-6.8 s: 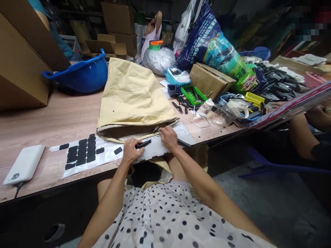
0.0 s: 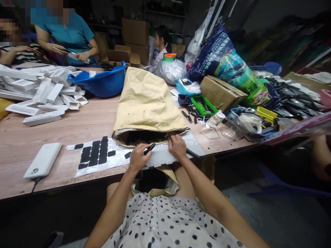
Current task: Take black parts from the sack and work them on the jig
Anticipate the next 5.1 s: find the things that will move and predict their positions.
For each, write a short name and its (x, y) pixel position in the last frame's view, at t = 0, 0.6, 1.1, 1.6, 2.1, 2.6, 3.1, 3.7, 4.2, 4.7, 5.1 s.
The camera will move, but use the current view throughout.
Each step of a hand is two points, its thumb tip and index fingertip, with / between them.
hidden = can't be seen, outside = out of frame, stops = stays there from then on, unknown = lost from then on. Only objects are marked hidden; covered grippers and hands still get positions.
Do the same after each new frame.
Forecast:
small hammer with black handle: (167, 137) (167, 141) (154, 149) (161, 142) (165, 140) (165, 139) (165, 139) (165, 140) (163, 139) (156, 148) (161, 144)
left hand: (148, 151)/(151, 146) (151, 151)/(153, 148) (151, 151)/(153, 149) (151, 151)/(153, 148) (152, 150)/(153, 149) (156, 184)/(158, 183) (137, 137)/(133, 139) (152, 150)/(152, 149) stops
right hand: (170, 141)/(170, 141) (169, 147)/(165, 144) (159, 153)/(154, 148) (165, 147)/(161, 142) (169, 143)/(167, 141) (168, 143)/(167, 141) (168, 143)/(167, 141) (168, 142)/(166, 141) (167, 144)/(163, 141) (160, 152)/(155, 149) (165, 149)/(161, 145)

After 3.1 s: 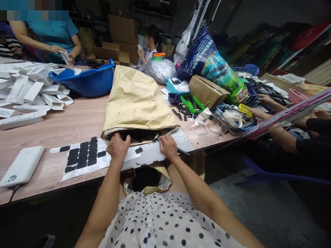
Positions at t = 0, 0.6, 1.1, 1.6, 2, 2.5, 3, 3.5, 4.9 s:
small hammer with black handle: (157, 137) (157, 138) (155, 137) (148, 147) (153, 142) (158, 140) (157, 141) (157, 140) (155, 139)
left hand: (129, 136)/(124, 138) (144, 149)/(144, 147) (145, 150)/(146, 147) (145, 150)/(147, 148) (145, 151)/(146, 148) (145, 153)/(146, 149) (157, 176)/(159, 176) (143, 155)/(144, 155) (145, 150)/(145, 148)
right hand: (160, 141)/(159, 139) (160, 140)/(158, 139) (159, 142)/(155, 139) (152, 150)/(147, 148) (157, 147)/(153, 143) (162, 142)/(159, 140) (161, 143)/(159, 140) (161, 142)/(159, 141) (160, 142)/(157, 140)

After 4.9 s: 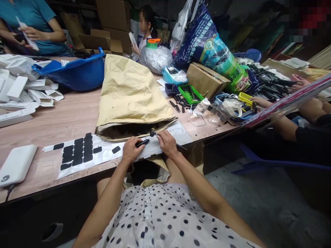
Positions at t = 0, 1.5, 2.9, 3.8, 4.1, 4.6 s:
left hand: (142, 145)/(142, 142) (143, 146)/(143, 144) (131, 130)/(129, 136) (141, 140)/(138, 147) (143, 144)/(139, 144) (142, 146)/(140, 143)

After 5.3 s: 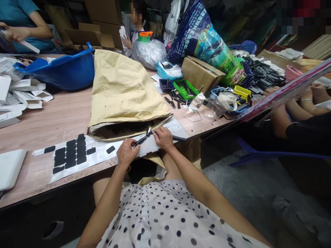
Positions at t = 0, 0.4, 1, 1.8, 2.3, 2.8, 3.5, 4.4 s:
small hammer with black handle: (149, 131) (150, 131) (142, 140) (146, 135) (154, 130) stops
slim black plastic part: (140, 141) (141, 142) (137, 144) (140, 142) (141, 141) (143, 152) hidden hidden
left hand: (137, 146)/(137, 143) (138, 146)/(138, 143) (140, 144)/(140, 142) (140, 144)/(140, 143) (135, 140)/(135, 148) (140, 152)/(141, 155) (137, 133)/(139, 131) (139, 144)/(138, 140)
right hand: (154, 134)/(152, 132) (154, 133)/(153, 132) (147, 143)/(143, 140) (150, 138)/(147, 136) (159, 131)/(157, 129) stops

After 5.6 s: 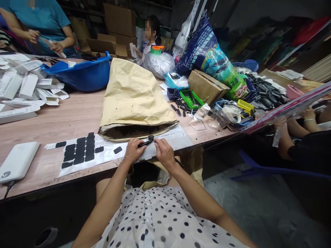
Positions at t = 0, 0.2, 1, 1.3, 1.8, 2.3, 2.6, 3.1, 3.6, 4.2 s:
small hammer with black handle: (152, 138) (150, 141) (160, 133) (160, 134) (159, 134) (159, 134) (159, 134) (159, 134) (148, 140) (153, 138)
slim black plastic part: (145, 143) (144, 144) (147, 145) (154, 170) hidden hidden hidden hidden hidden hidden
left hand: (144, 146)/(145, 144) (143, 146)/(144, 145) (145, 145)/(145, 145) (152, 170)/(155, 169) (134, 139)/(136, 141) unknown
right hand: (156, 144)/(152, 140) (156, 144)/(152, 141) (165, 138)/(162, 135) (164, 137)/(162, 135) (164, 137)/(162, 134) (164, 137)/(162, 135) (164, 137)/(162, 135) (164, 137)/(162, 134) (153, 144)/(148, 140) (158, 143)/(153, 139)

